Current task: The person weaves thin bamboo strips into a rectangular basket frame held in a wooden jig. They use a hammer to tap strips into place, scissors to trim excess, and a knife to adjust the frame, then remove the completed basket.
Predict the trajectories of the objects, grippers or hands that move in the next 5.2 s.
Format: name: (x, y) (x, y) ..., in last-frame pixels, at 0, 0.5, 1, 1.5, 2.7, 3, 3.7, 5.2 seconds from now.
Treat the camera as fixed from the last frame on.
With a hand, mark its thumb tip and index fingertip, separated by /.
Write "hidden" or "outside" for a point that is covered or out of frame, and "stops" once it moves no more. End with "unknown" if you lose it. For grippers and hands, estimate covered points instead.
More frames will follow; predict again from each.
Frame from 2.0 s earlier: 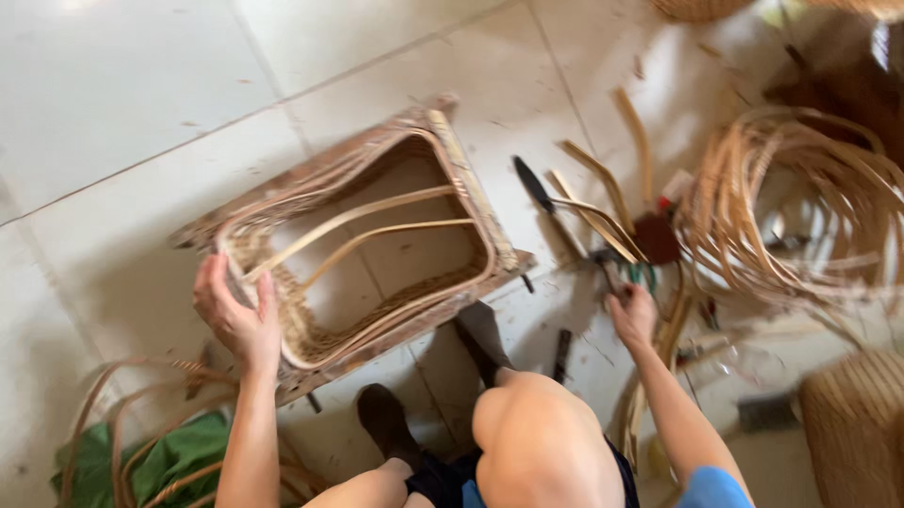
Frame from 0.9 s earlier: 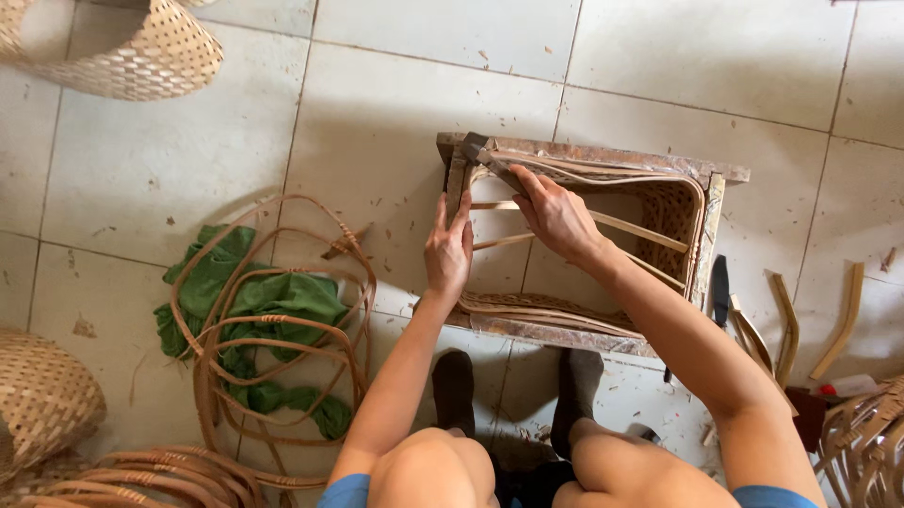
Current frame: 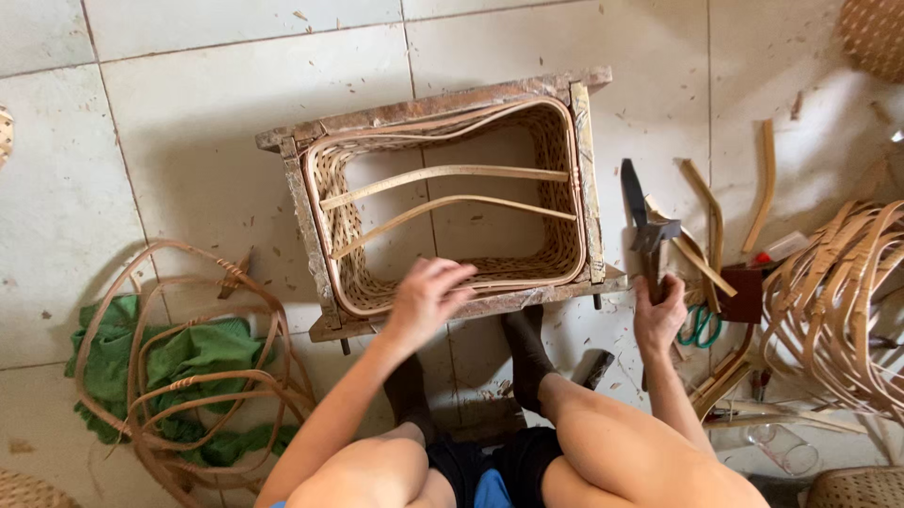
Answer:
woven basket in wooden jig: (446, 209) (450, 205) (446, 209) (441, 210) (451, 227) (450, 226) (450, 227) (440, 227)
hammer with wooden handle: (653, 268) (617, 299) (617, 350) stops
curved bamboo strip: (698, 261) (698, 261) (698, 261) (698, 261) (560, 250) (530, 252) (536, 259) (539, 212)
curved bamboo strip: (712, 214) (712, 214) (712, 214) (712, 214) (712, 214) (712, 214) (712, 214) (690, 180)
left hand: (474, 291)/(472, 270) (424, 303)/(430, 290) (490, 320)/(486, 277) (489, 322)/(487, 286) (499, 335)/(496, 303) (500, 334)/(494, 310) (488, 221)/(484, 196) (476, 350)/(466, 314)
right hand: (640, 277)/(657, 279) (610, 301)/(626, 294) (593, 267)/(593, 257) (636, 246)/(633, 241) (558, 125)/(544, 132) (522, 138)/(518, 146) (523, 146)/(529, 161) (686, 186)/(705, 162)

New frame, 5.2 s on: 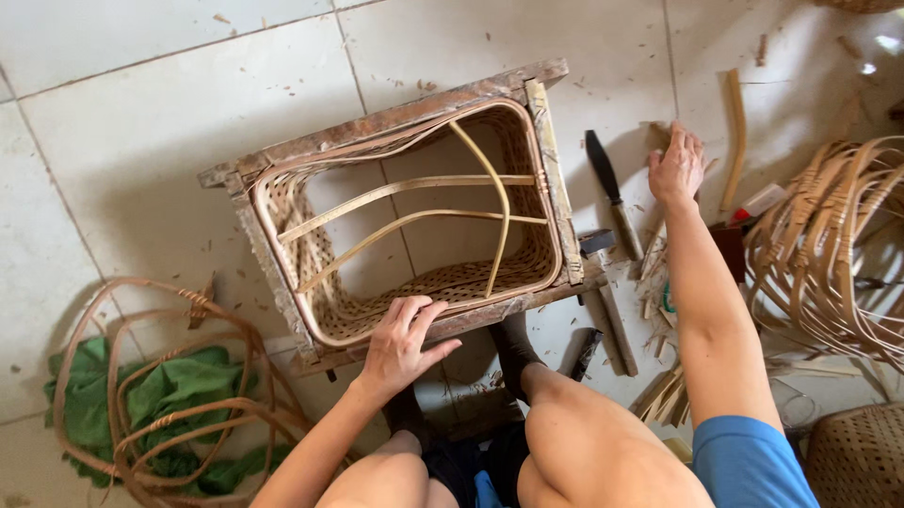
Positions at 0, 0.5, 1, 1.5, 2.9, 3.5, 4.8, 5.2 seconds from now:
woven basket in wooden jig: (403, 219) (416, 215) (422, 214) (414, 213) stops
curved bamboo strip: (660, 135) (639, 185) (458, 251) (475, 247) (469, 242) (465, 236) (468, 222) (468, 222)
left hand: (455, 342)/(439, 306) (448, 332)/(438, 299) (458, 329)/(443, 305) (408, 139)/(399, 119) (406, 135)/(400, 126) (406, 126)/(398, 122) (364, 139)/(365, 137) (371, 144)/(372, 141)
right hand: (657, 142)/(673, 115) (634, 35)/(629, 40) (450, 135)/(447, 138) (460, 151)/(468, 147) (443, 150)/(448, 140) (437, 155)/(442, 137) (386, 136)/(374, 98) (402, 142)/(390, 90)

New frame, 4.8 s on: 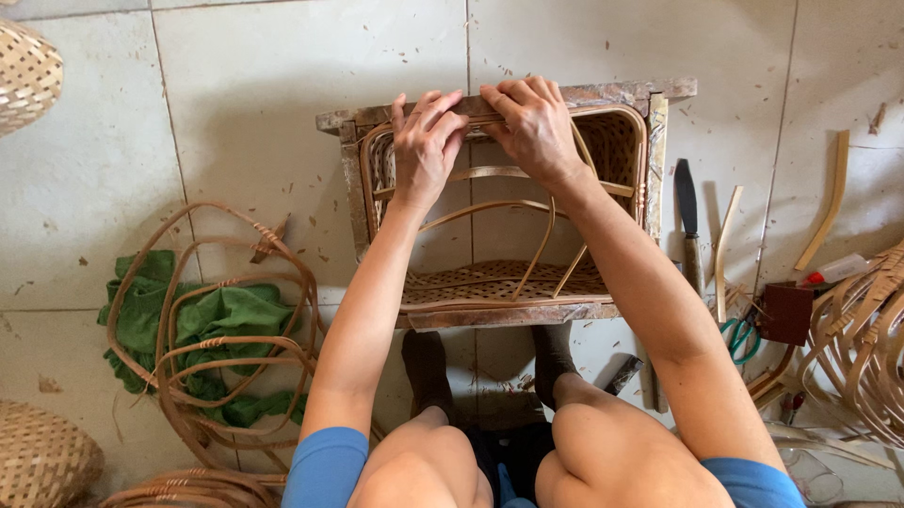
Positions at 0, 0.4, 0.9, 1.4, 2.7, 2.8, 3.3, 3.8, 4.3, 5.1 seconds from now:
woven basket in wooden jig: (504, 209) (502, 208) (513, 235) (502, 216) stops
curved bamboo strip: (576, 261) (576, 261) (576, 261) (576, 261) (633, 300) (701, 294) (735, 299) (699, 325) (707, 298) (707, 298)
curved bamboo strip: (548, 229) (548, 229) (548, 229) (548, 229) (690, 290) (759, 293) (778, 306) (827, 253) (812, 263) (812, 263)
left hand: (464, 124)/(466, 122) (469, 130)/(472, 127) (482, 193)/(481, 189) (476, 137)/(483, 124) (483, 131)/(495, 125) (487, 131)/(498, 131) (484, 159)/(498, 146) (471, 176)/(491, 160) (461, 185)/(484, 168) (466, 174)/(497, 152)
right hand: (485, 125)/(486, 86) (499, 135)/(505, 81) (515, 192)/(521, 144) (499, 140)/(505, 85) (659, 165)/(658, 166) (737, 158)/(733, 183) (744, 216)/(756, 229) (716, 272)/(732, 262) (719, 349)/(755, 344) (719, 314)/(747, 309)

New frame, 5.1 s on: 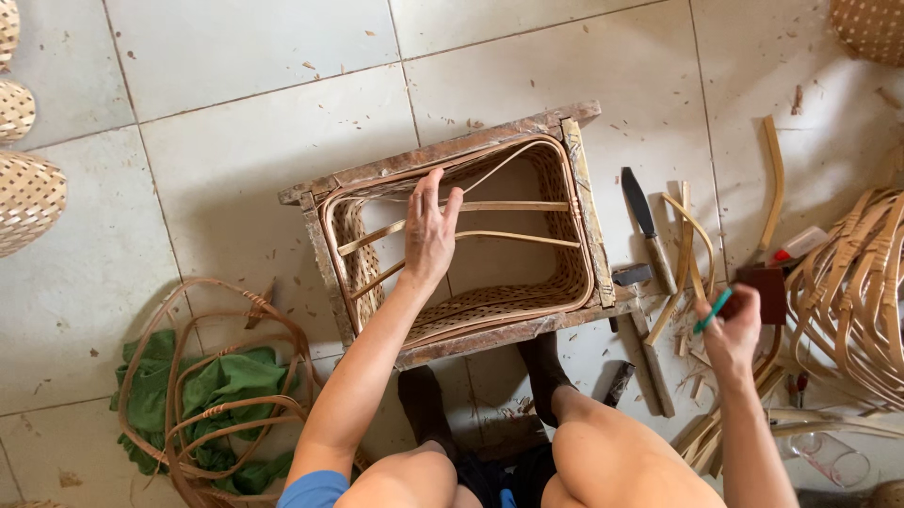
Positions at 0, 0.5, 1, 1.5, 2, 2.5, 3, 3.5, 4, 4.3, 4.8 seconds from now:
green-handled scissors: (713, 309) (561, 162) (553, 166) (570, 147) (560, 153) (537, 152) (538, 155) (532, 159) (519, 162) (519, 165) (512, 170)
right hand: (699, 302)/(726, 292) (557, 171)/(570, 135) (554, 180)/(573, 147) (563, 162)/(565, 118) (548, 162)/(547, 126) (535, 162)/(532, 124) (527, 165)/(527, 128) (514, 164)/(525, 133) (507, 166)/(511, 136) (507, 175)/(508, 137) (496, 166)/(504, 142)

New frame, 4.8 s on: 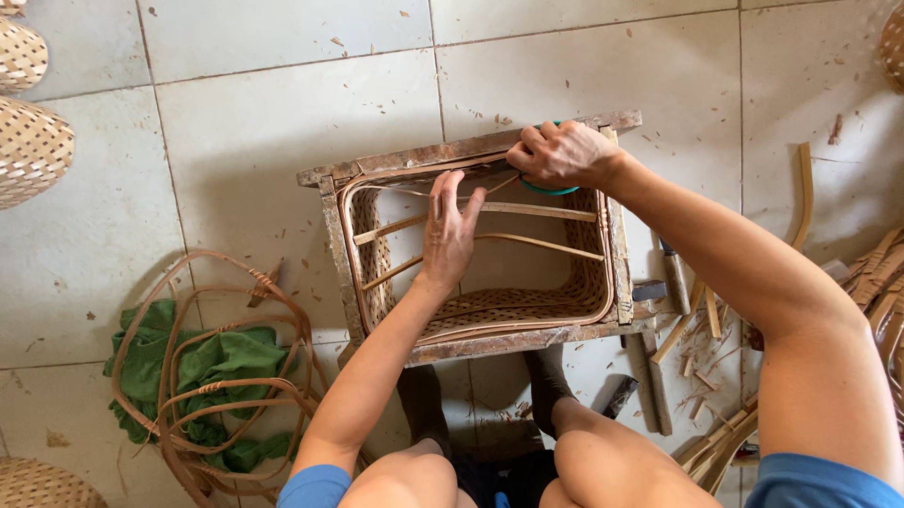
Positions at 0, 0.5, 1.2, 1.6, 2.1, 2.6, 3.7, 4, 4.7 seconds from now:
green-handled scissors: (540, 178) (519, 172) (516, 176) (508, 179) (503, 180) (499, 184) (489, 186) (488, 187) (473, 191)
left hand: (455, 211)/(476, 189) (477, 225)/(483, 196) (486, 226)/(485, 198) (487, 229)/(483, 201) (489, 229)/(482, 203) (487, 230)/(483, 204) (487, 242)/(483, 206) stops
right hand: (519, 169)/(531, 146) (511, 184)/(516, 141) (506, 174)/(511, 144) (494, 165)/(505, 150) (494, 182)/(494, 146) (490, 179)/(490, 149) (478, 163)/(483, 151) (481, 160)/(483, 150) (461, 163)/(465, 153)

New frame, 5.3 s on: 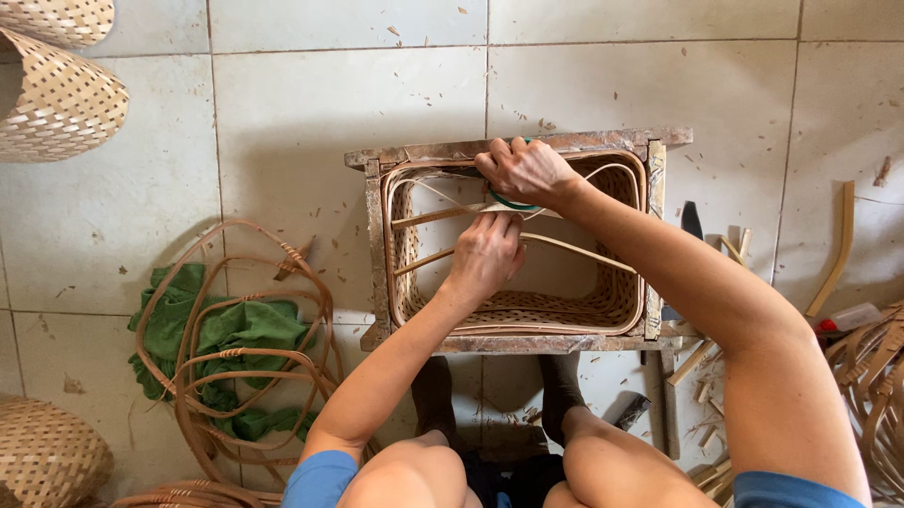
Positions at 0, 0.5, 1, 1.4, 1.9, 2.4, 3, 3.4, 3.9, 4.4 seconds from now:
green-handled scissors: (508, 198) (498, 197) (496, 196) (551, 161) (730, 208) stops
curved bamboo strip: (692, 360) (692, 360) (692, 360) (692, 360) (692, 360) (692, 360) (722, 309) (588, 293) stops
left hand: (518, 246)/(514, 219) (520, 248)/(514, 223) (518, 246)/(514, 222) (509, 215)/(514, 202) (512, 178)/(509, 178) (532, 353)/(526, 325) (523, 368)/(531, 336) (522, 369)/(532, 339) (542, 212)/(543, 185) (537, 173)/(534, 167)
right hand: (492, 164)/(497, 153) (481, 166)/(489, 155) (477, 170)/(484, 157) (542, 141)/(563, 124) (710, 209)/(743, 195) (733, 272)/(747, 267) (745, 219)/(736, 210) (607, 187)/(602, 188) (595, 188)/(597, 198) (588, 195)/(584, 200)

